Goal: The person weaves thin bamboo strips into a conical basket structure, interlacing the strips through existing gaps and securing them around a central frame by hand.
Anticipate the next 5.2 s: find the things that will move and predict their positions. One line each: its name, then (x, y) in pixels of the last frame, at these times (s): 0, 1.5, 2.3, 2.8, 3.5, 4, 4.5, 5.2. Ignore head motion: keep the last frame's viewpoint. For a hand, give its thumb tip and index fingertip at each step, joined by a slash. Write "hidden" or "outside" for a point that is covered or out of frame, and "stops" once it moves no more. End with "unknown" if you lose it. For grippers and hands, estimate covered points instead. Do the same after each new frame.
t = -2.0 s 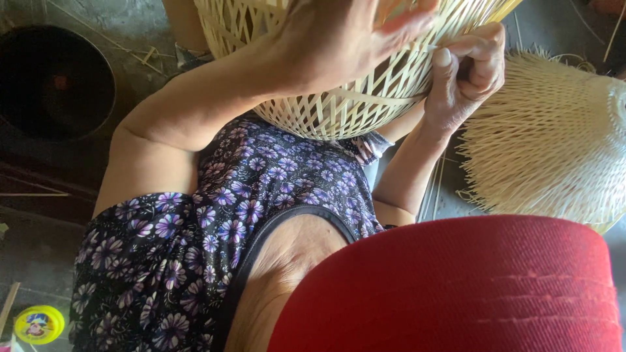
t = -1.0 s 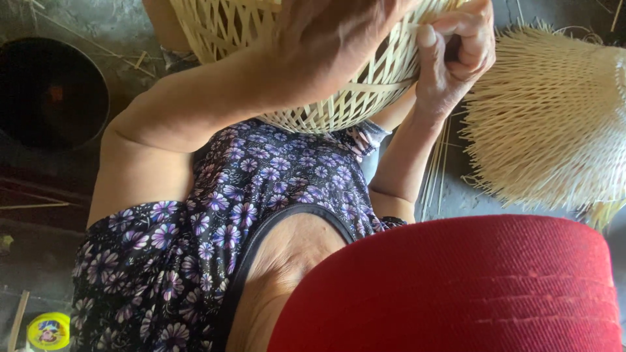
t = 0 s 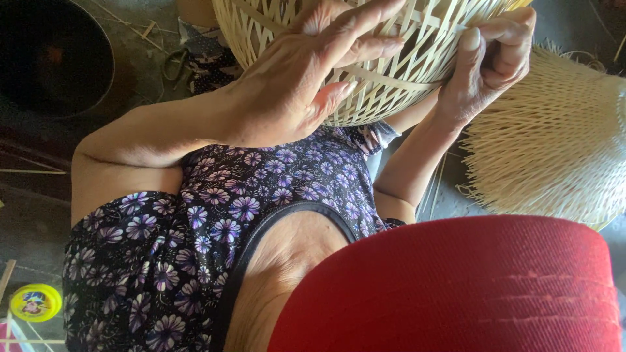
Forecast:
woven bamboo basket: (372, 59) (371, 53) (398, 26) (402, 41) (408, 36) (418, 38) (404, 36) (399, 30)
long bamboo strip: (435, 23) (445, 25) (423, 55) (428, 60) (433, 62) (435, 60) (428, 61) (431, 66)
left hand: (351, 80)/outside (340, 115)/(367, 34) (340, 101)/(338, 23) (328, 102)/(328, 28) (336, 94)/(337, 22) (343, 108)/(354, 33) (336, 100)/(349, 29) (344, 109)/(357, 31)
right hand: (469, 31)/(476, 37) (486, 34)/(490, 42) (448, 76)/(460, 64) (453, 81)/(460, 74) (454, 79)/(465, 72) (461, 77)/(468, 73) (450, 83)/(460, 71) (458, 82)/(468, 74)

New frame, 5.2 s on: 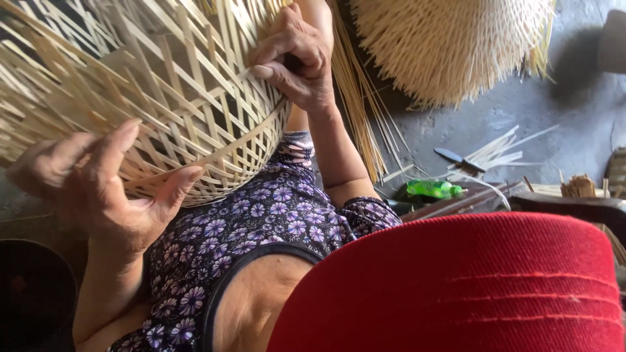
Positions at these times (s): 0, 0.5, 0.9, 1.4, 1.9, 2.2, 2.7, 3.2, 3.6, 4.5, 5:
woven bamboo basket: (161, 98) (158, 98) (152, 99) (154, 99) (149, 101) (152, 102) (165, 91) (175, 97) (168, 103) (160, 111) (151, 105)
left hand: (198, 173)/(129, 130) (198, 169)/(130, 124) (196, 168)/(127, 125) (195, 168)/(126, 124) (195, 168)/(122, 126) (194, 167)/(124, 126) (195, 162)/(124, 120) (193, 165)/(127, 128) (190, 176)/(119, 139) (193, 173)/(122, 135) (198, 172)/(132, 130)

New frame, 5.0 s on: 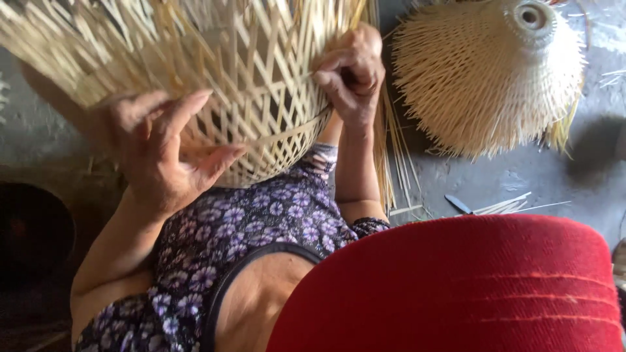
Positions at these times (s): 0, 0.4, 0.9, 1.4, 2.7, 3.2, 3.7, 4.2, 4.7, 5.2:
woven bamboo basket: (220, 78) (220, 80) (221, 98) (241, 92) (226, 102) (264, 88) (248, 86) (255, 81) (283, 79) (229, 108)
long bamboo strip: (279, 86) (281, 84) (315, 67) (338, 60) (411, 83) (410, 56) (295, 72) (280, 78) (287, 76) (294, 73)
left hand: (243, 150)/(197, 96) (242, 150)/(198, 95) (234, 151)/(190, 93) (237, 150)/(196, 93) (147, 116)/(67, 92) unknown
right hand: (314, 73)/(319, 69) (311, 73)/(319, 67) (371, 89)/(367, 65) (345, 96)/(375, 15) (382, 58)/(376, 41) (388, 70)/(401, 42) (384, 50)/(403, 20) (375, 43)/(397, 10) (365, 51)/(390, 15) (366, 46)/(398, 0)

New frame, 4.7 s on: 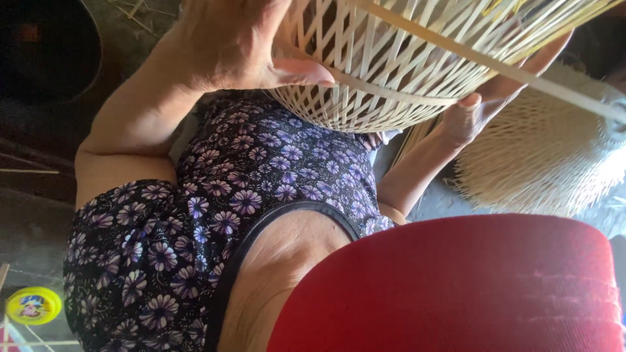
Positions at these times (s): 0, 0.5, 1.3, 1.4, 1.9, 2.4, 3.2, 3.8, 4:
woven bamboo basket: (391, 59) (385, 61) (398, 56) (397, 58) (389, 62) (384, 59) (368, 57) (374, 57) (376, 58)
long bamboo strip: (476, 65) (482, 66) (524, 107) (519, 108) (517, 102) (514, 113) (501, 111) (497, 123) (510, 111)
right hand: (492, 79)/(532, 60) (512, 76)/(566, 53) (445, 60)/outside (442, 59)/outside (457, 27)/outside (413, 46)/(449, 19) (397, 43)/(434, 10) (381, 56)/(402, 32) (392, 54)/(415, 22)

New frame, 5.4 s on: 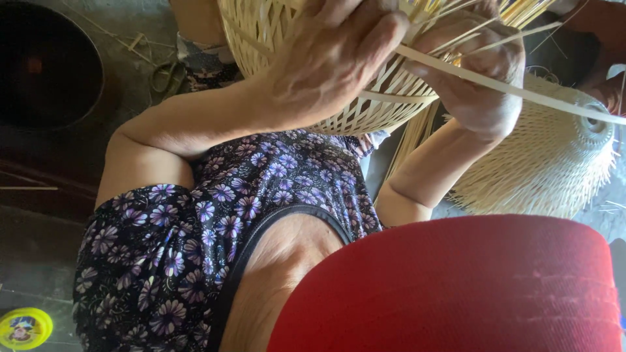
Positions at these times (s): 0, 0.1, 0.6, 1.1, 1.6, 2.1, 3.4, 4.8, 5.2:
woven bamboo basket: (362, 61) (359, 58) (358, 62) (362, 63) (356, 63) (358, 62) (342, 57) (341, 67) (355, 64)
long bamboo strip: (504, 88) (506, 85) (505, 84) (494, 94) (507, 96) (510, 82) (527, 104) (523, 110) (520, 107)
left hand: (397, 35)/(395, 34) (401, 39)/(400, 31) (401, 39)/(394, 30) (412, 52)/(420, 28) (410, 34)/(424, 13) (398, 32)/outside (409, 59)/(444, 26) (401, 74)/(434, 19) (409, 58)/outside
right hand: (408, 64)/(423, 53) (404, 60)/(421, 44) (430, 55)/(457, 19) (448, 60)/(459, 42) (459, 50)/(465, 45) (461, 35)/(476, 27) (446, 42)/(450, 31) unknown

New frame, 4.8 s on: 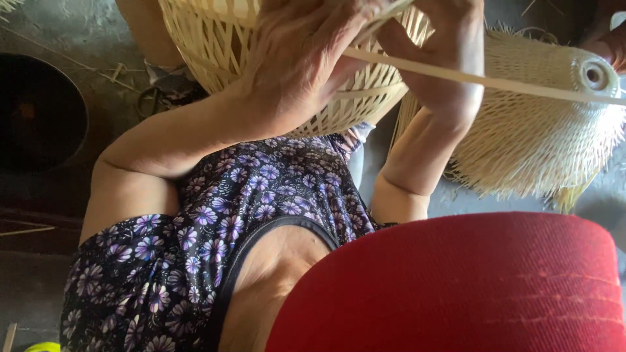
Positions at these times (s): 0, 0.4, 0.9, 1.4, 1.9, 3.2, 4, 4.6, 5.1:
woven bamboo basket: (293, 61) (309, 56) (315, 58) (312, 64) (313, 64) (309, 63) (322, 63) (323, 58) (334, 57)
long bamboo strip: (479, 80) (475, 77) (468, 78) (456, 79) (475, 86) (440, 109) (458, 87) (446, 94) (439, 69)
left hand: (358, 59)/outside (364, 42)/outside (362, 44)/(366, 14) (342, 52)/(350, 23) (350, 49)/(352, 31) (337, 52)/(330, 44) (334, 53)/(322, 41) (327, 66)/(317, 25) (309, 38)/outside

